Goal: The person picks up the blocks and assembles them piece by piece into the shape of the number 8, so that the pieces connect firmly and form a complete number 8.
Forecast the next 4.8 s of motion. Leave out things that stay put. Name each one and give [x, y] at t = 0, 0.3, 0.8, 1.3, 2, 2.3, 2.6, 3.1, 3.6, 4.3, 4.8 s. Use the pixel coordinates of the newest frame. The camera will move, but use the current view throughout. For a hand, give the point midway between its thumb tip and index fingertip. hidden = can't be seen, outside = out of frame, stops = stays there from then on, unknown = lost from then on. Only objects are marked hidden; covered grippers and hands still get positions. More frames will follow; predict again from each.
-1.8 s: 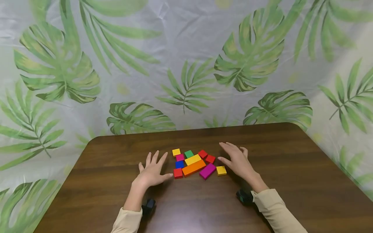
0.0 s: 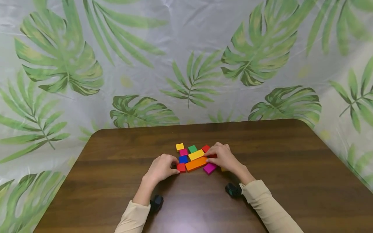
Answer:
long orange block: [196, 164] [196, 165] [197, 170] [198, 176] [198, 188] [199, 192] [198, 194] stops
red square block: [181, 168] [180, 167] [180, 169] [181, 171] [182, 176] [183, 179] [183, 182] stops
magenta rectangular block: [210, 168] [210, 170] [214, 175] [215, 171] [217, 168] stops
left hand: [182, 168] [182, 168] [181, 169] [181, 172] [182, 177] [182, 181] [182, 184] stops
right hand: [207, 158] [206, 161] [207, 168] [209, 176] [209, 188] [210, 193] [210, 195] stops

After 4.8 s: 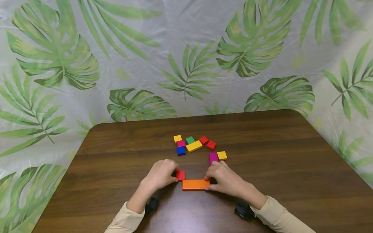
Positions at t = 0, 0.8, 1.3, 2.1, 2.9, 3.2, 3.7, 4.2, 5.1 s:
blue square block: [181, 150] [181, 150] [181, 150] [180, 153] [179, 158] [180, 162] [180, 164] stops
left hand: [180, 177] [177, 165] [178, 153] [183, 151] [183, 157] [183, 160] stops

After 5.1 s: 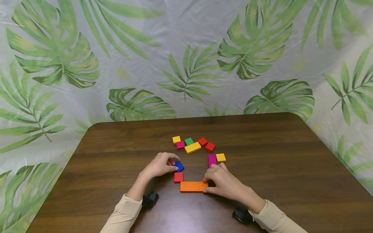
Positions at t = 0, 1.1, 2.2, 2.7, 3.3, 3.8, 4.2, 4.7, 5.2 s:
yellow square block: [221, 157] [221, 157] [221, 157] [221, 157] [222, 160] [226, 165] [222, 171] [216, 176] [209, 175]
left hand: [181, 164] [186, 186] stops
right hand: [206, 187] [206, 187] [215, 169] [224, 156] [226, 160] [229, 167] [225, 172] [220, 177] [213, 177]

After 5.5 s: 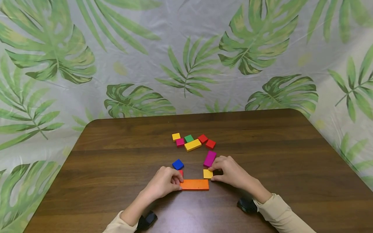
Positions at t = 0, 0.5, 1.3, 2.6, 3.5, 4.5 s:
red square block: [210, 144] [210, 144] [210, 144] [211, 144] [207, 147] [203, 163]
right hand: [212, 175] [211, 175] [211, 172] [213, 143] [208, 147] [206, 163]

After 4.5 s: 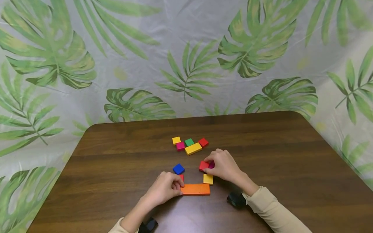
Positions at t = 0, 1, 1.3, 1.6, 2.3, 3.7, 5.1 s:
right hand: [206, 166] [207, 167] [207, 168] [206, 168] [207, 167] [209, 167] [206, 176]

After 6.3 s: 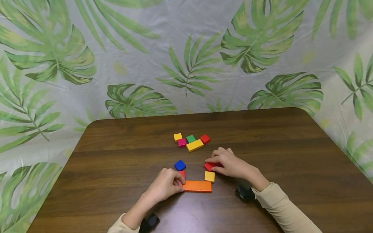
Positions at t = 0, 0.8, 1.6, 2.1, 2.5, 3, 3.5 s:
magenta rectangular block: [220, 165] [222, 161] [222, 161] [222, 161] [222, 163] [222, 164] [224, 155]
right hand: [211, 166] [216, 183] [216, 187] [220, 173] [223, 158] [225, 159] [230, 153]

